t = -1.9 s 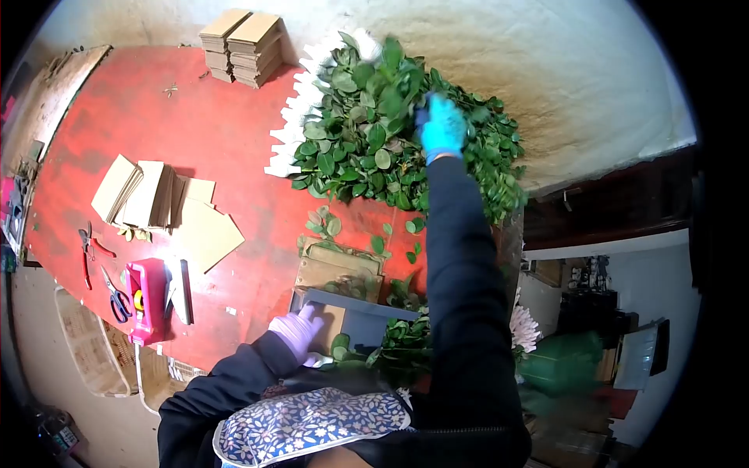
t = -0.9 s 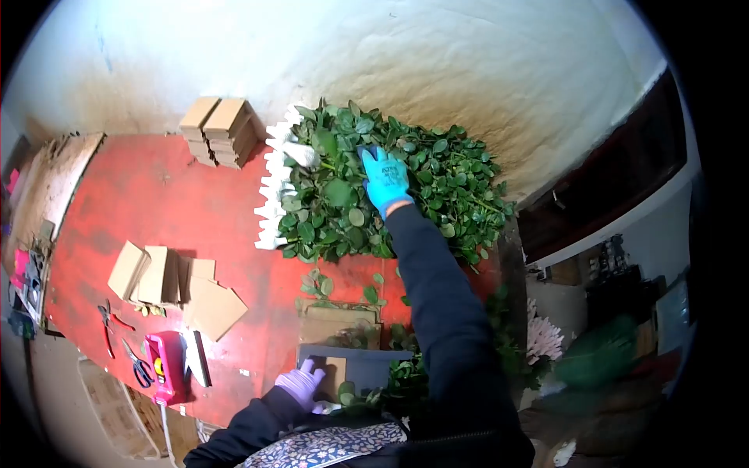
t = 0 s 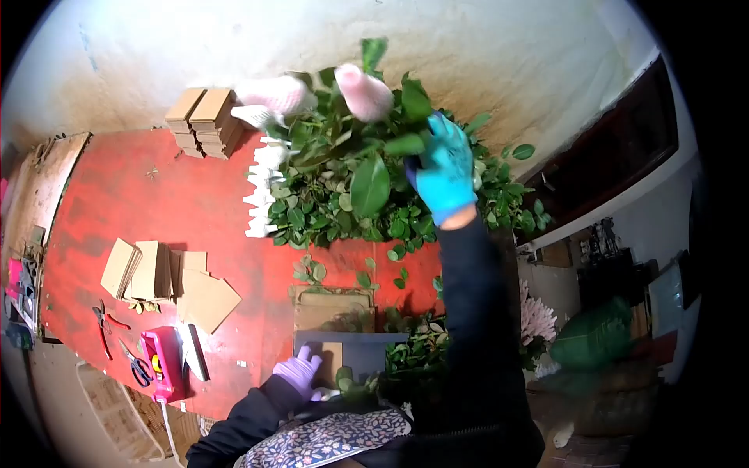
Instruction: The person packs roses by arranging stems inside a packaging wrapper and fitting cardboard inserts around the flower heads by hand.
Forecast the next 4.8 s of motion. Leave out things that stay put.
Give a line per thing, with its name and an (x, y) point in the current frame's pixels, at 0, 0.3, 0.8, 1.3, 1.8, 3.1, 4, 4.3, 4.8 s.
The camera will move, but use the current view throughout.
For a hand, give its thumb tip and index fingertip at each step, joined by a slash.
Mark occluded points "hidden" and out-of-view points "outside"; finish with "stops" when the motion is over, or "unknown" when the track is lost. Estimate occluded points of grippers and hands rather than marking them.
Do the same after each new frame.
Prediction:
bunch of leafy roses with netted buds: (374, 135) (360, 165) (321, 263) (328, 281) (330, 272) (336, 269) stops
bunch of leafy pale pink roses: hidden hidden hidden hidden (326, 183) (336, 185) (346, 169) (316, 188) (354, 158)
right hand: (407, 151)/(411, 124) (391, 173)/(389, 143) (337, 267)/(323, 241) (337, 292)/(330, 258) (341, 285)/(336, 248) (341, 218)/(341, 204) (372, 175)/(370, 156) (340, 196)/(337, 180) (381, 187)/(385, 161)

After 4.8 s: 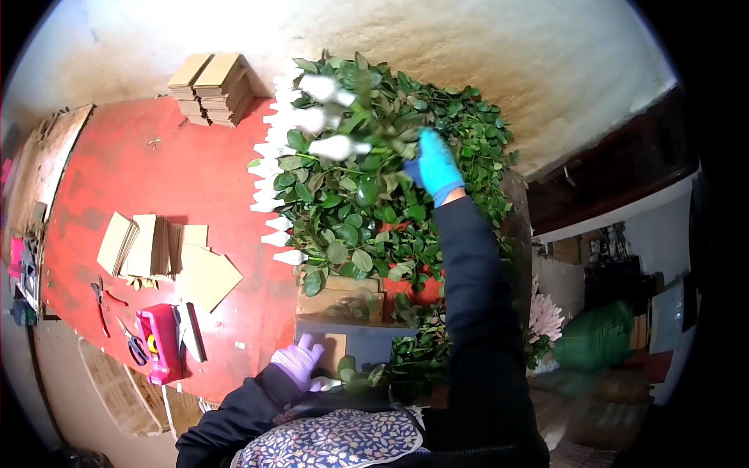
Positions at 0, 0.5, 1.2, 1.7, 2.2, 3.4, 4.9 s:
bunch of leafy pale pink roses: (374, 129) (326, 198) (377, 177) (453, 304) (378, 356) (384, 365) (383, 358)
left hand: (320, 381)/(318, 350) (321, 382)/(319, 350) (317, 384)/(304, 357) (317, 383)/(303, 357) (317, 382)/(297, 353) (329, 375)/(326, 360) (321, 368)/(324, 348)
right hand: (404, 162)/(410, 135) (356, 214)/(346, 182) (403, 205)/(399, 187) (508, 346)/(509, 328) (404, 382)/(399, 356) (479, 341)/(481, 311) (451, 355)/(447, 337)

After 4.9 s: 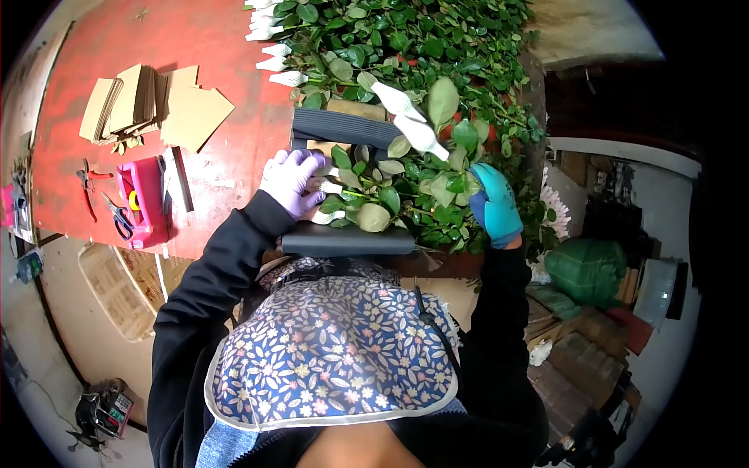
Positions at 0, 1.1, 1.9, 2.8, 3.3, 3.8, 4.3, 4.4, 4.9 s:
bunch of leafy pale pink roses: (392, 187) (381, 194) (393, 186) (393, 193) (378, 192) (376, 193) (368, 191) stops
white mesh bud sleeve: hidden hidden hidden (493, 94) (324, 161) (334, 173) (327, 187) (302, 187) (284, 195)
left hand: (319, 194)/(324, 167) (318, 199)/(326, 176) (318, 190)/(322, 140) (325, 199)/(334, 175) (324, 199)/(328, 177) (310, 192)/(308, 166) (304, 203)/(301, 198) (276, 198)/(276, 197) (304, 151)/(304, 152)
right hand: (471, 192)/(467, 167) (448, 195)/(435, 162) (415, 183)/(417, 176) (563, 177)/(561, 136) (380, 178)/(383, 169) (382, 178)/(383, 167) (382, 177)/(380, 167) (385, 174)/(385, 164) (374, 173)/(365, 150)

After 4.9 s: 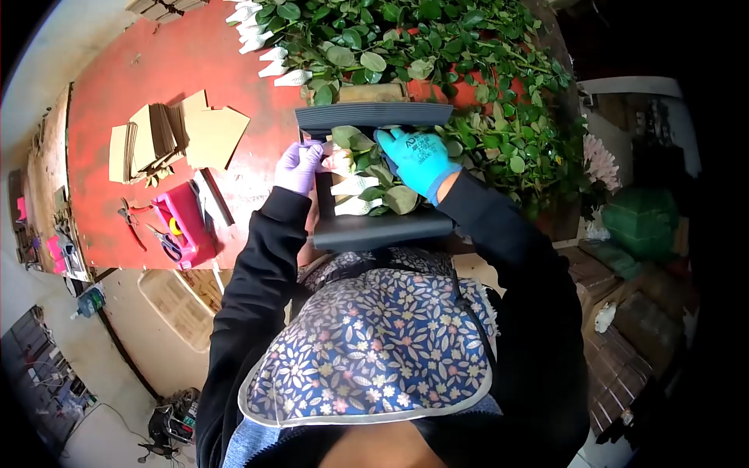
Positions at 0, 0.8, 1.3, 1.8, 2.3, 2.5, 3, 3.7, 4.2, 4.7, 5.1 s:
bunch of leafy pale pink roses: (386, 171) (384, 170) (386, 170) (384, 167) (366, 168) (366, 168) (385, 160) (389, 159) (386, 157) (386, 159) (390, 162)
white mesh bud sleeve: (306, 196) (289, 208) (278, 208) hidden hidden hidden hidden hidden hidden hidden hidden
white mesh bud sleeve: (328, 149) (275, 191) hidden hidden hidden hidden hidden hidden hidden hidden hidden
white mesh bud sleeve: hidden (336, 163) (289, 163) hidden hidden hidden hidden hidden hidden hidden hidden
white mesh bud sleeve: (353, 185) (353, 185) (353, 185) (350, 187) (247, 312) hidden hidden hidden hidden hidden hidden
white mesh bud sleeve: (356, 206) (356, 206) (356, 206) (356, 206) (356, 206) (356, 206) (358, 207) (354, 205) (351, 209) (353, 208) (282, 189)
left hand: (320, 147)/(321, 148) (268, 168)/(272, 161) (266, 167)/(267, 169) (336, 196)/(331, 190) (243, 332)/(231, 322) (252, 292)/(244, 290) (347, 213)/(335, 211) (335, 207)/(331, 204) (327, 214)/(325, 211) (325, 214)/(325, 210) (267, 212)/(261, 214)
right hand: (397, 154)/(383, 132) (390, 163)/(388, 144) (391, 164)/(393, 156) (400, 187)/(397, 180) (399, 177)/(386, 158) (393, 201)/(381, 187) (385, 194)/(372, 183) (384, 203)/(393, 198) (377, 202)/(362, 194) (380, 206)/(393, 201) (384, 208)/(392, 203)

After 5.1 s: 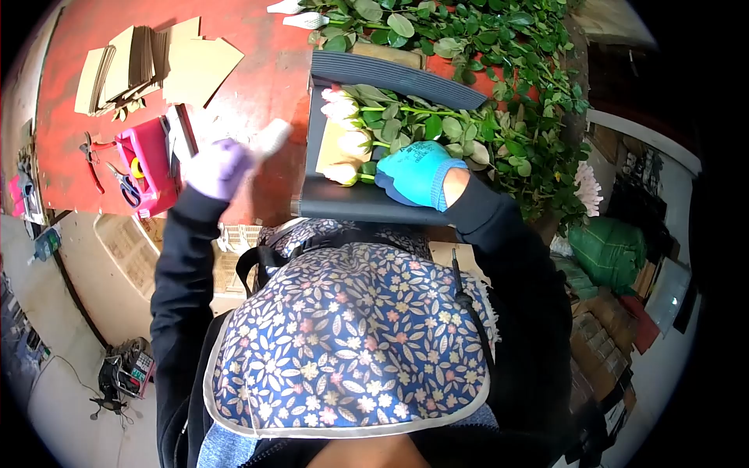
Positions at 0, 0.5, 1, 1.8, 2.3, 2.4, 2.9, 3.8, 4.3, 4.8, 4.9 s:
left hand: (248, 164)/(240, 166) (226, 240)/(218, 230) (323, 164)/(326, 151) (325, 152)/(334, 123) (332, 142)/(335, 131) (330, 140)/(335, 128) (338, 187)/(342, 183) (345, 174)/(356, 149) (352, 178)/(353, 152) (340, 172)/(357, 150) (342, 171)/(359, 145)
right hand: (382, 183)/(390, 178) (383, 180)/(389, 177) (381, 180)/(389, 173) (376, 175)/(383, 163) (367, 178)/(373, 174) (369, 177)/(373, 174) (371, 182)/(371, 174) (376, 164)/(380, 159) (375, 131)/(373, 121) (372, 142)/(371, 139) (374, 143)/(372, 140)

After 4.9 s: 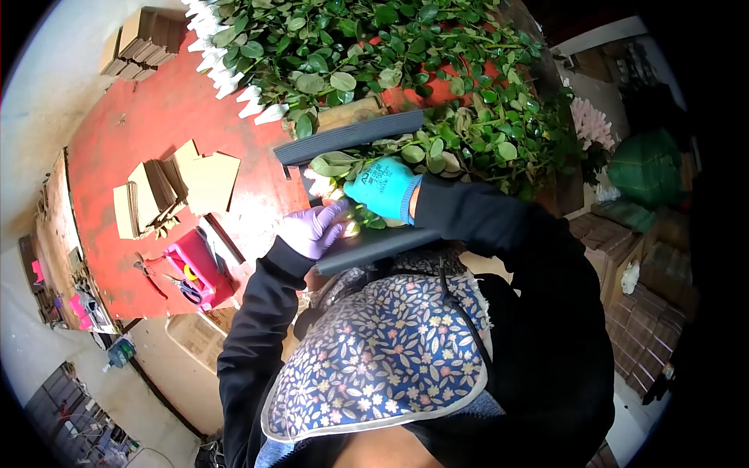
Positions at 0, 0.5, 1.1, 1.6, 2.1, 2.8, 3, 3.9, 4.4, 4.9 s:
left hand: (341, 227)/(345, 202) (342, 226)/(339, 188) (341, 223)/(338, 192) (335, 214)/(337, 192) (337, 217)/(339, 194) (335, 216)/(340, 194) stops
right hand: (359, 194)/(359, 192) (363, 196)/(362, 192) (360, 169)/(357, 164) (354, 204)/(359, 197) (349, 171)/(344, 164) (356, 176)/(355, 171) (364, 206)/(360, 193) (357, 163)/(357, 154) (354, 163)/(355, 155) (342, 169)/(343, 163)

